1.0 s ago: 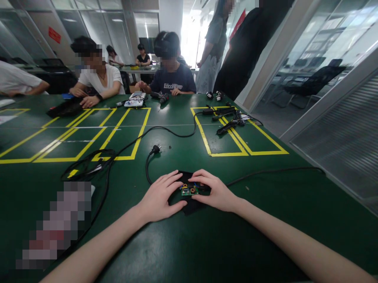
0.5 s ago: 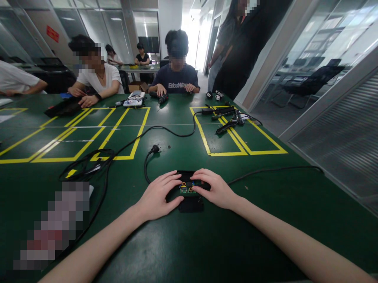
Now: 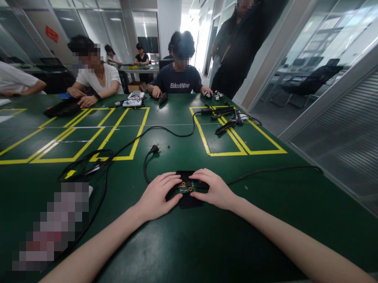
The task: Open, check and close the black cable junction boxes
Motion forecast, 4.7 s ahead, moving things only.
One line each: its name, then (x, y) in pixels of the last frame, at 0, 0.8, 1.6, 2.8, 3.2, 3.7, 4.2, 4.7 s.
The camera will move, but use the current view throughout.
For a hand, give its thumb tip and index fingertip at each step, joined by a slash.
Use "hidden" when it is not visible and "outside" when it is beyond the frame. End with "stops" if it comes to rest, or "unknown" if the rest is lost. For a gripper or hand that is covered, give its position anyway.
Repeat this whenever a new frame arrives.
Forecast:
black cable junction box: (188, 189) (187, 186) (189, 196) (188, 187) (187, 182) stops
left hand: (180, 194)/(184, 183) (173, 186)/(176, 186) (172, 197)/(177, 197) (176, 188)/(180, 188) (175, 185)/(178, 183) (175, 185)/(176, 171) (177, 192)/(182, 174) (176, 192)/(181, 170)
right hand: (191, 194)/(188, 181) (203, 186)/(202, 187) (203, 194)/(200, 195) (200, 188)/(198, 188) (200, 183)/(198, 186) (196, 180)/(189, 170) (196, 176)/(194, 178) (195, 177)/(193, 168)

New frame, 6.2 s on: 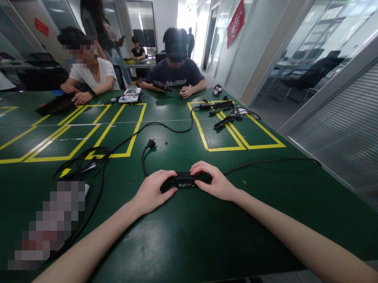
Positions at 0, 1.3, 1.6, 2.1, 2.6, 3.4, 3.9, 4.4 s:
black cable junction box: (185, 180) (186, 185) (187, 187) (187, 188) (187, 188) (191, 191) (254, 125) (256, 139)
left hand: (174, 187)/(178, 177) (180, 189)/(183, 182) (181, 192)/(182, 184) (185, 193)/(184, 187) (185, 193)/(184, 186) (184, 194)/(188, 183) (181, 197)/(187, 190) (180, 197)/(186, 190)
right hand: (196, 181)/(192, 178) (191, 189)/(185, 182) (188, 193)/(183, 182) (186, 195)/(185, 185) (186, 196)/(186, 185) (192, 203)/(191, 189) (255, 129)/(266, 132) (255, 142)/(263, 142)

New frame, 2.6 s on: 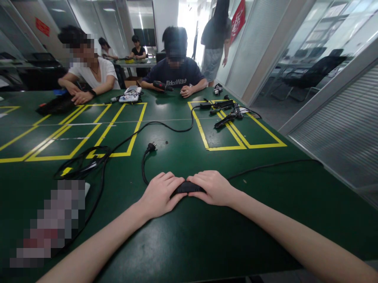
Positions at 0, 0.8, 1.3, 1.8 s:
black cable junction box: (187, 187) (191, 190) (254, 124) (256, 138)
right hand: (186, 195)/(186, 184) (192, 202)/(191, 188) (256, 128)/(266, 131) (255, 141)/(264, 141)

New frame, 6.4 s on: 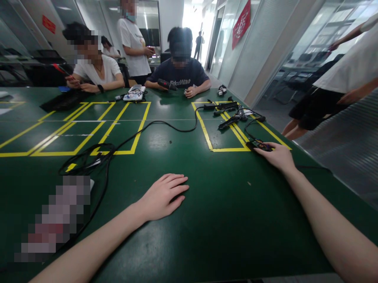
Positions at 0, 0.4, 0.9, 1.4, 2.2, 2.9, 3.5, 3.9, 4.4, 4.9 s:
black cable junction box: (258, 145) (200, 182) (195, 188) (194, 186) (191, 184) (190, 182) (191, 184) (192, 191) (190, 184) (188, 184)
left hand: (183, 197)/(190, 190) (185, 195)/(190, 181) (186, 195)/(190, 179) (186, 197)/(189, 176) (179, 184)/(185, 179) (175, 181)/(184, 174) (177, 185)/(179, 185) (181, 196)/(182, 193) (180, 190)/(181, 183) (174, 185)/(176, 186)
right hand: (254, 147)/(259, 145) (199, 189)/(194, 178) (195, 195)/(190, 184) (194, 189)/(189, 175) (191, 190)/(185, 177) (202, 177)/(204, 180) (204, 188)/(208, 183) (203, 205)/(203, 186) (198, 190)/(194, 178) (200, 184)/(200, 185)

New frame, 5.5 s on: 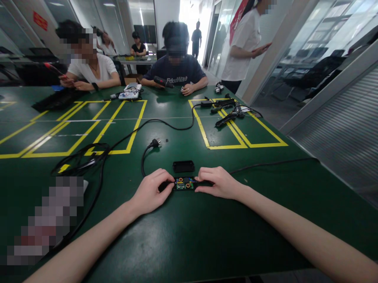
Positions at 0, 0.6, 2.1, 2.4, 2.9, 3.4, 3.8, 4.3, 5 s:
left hand: (171, 183)/(174, 186) (170, 182)/(172, 189) (174, 189)/(175, 161) (175, 189)/(178, 163) (175, 188)/(179, 165) (176, 189)/(179, 177) (177, 187)/(178, 181) (177, 188)/(180, 179) (185, 191)/(181, 186)
right hand: (194, 191)/(198, 185) (194, 188)/(196, 184) (193, 173)/(188, 167) (194, 172)/(189, 166) (195, 173)/(190, 168) (193, 185)/(188, 179) (193, 189)/(182, 178) (190, 193)/(183, 180) (189, 194)/(185, 185)

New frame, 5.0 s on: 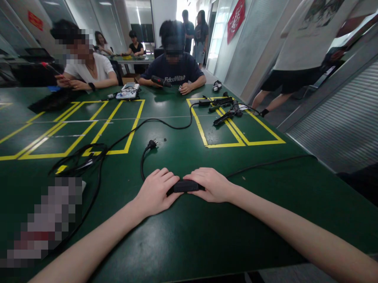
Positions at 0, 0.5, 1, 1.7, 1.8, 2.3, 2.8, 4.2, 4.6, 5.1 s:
black cable junction box: (186, 186) (186, 187) (185, 185) (188, 186) (195, 176) (262, 120) (254, 138) (261, 137) (266, 137) (248, 143)
left hand: (183, 190)/(179, 185) (185, 192)/(183, 184) (185, 190)/(183, 181) (184, 188)/(187, 178) (181, 190)/(190, 179) (182, 197)/(187, 191) stops
right hand: (187, 193)/(183, 184) (186, 195)/(185, 184) (186, 192)/(189, 185) (189, 196)/(189, 185) (196, 180)/(197, 173) (260, 123)/(271, 127) (254, 142)/(258, 140) (261, 137)/(271, 130) (263, 137)/(269, 131) (242, 144)/(247, 142)

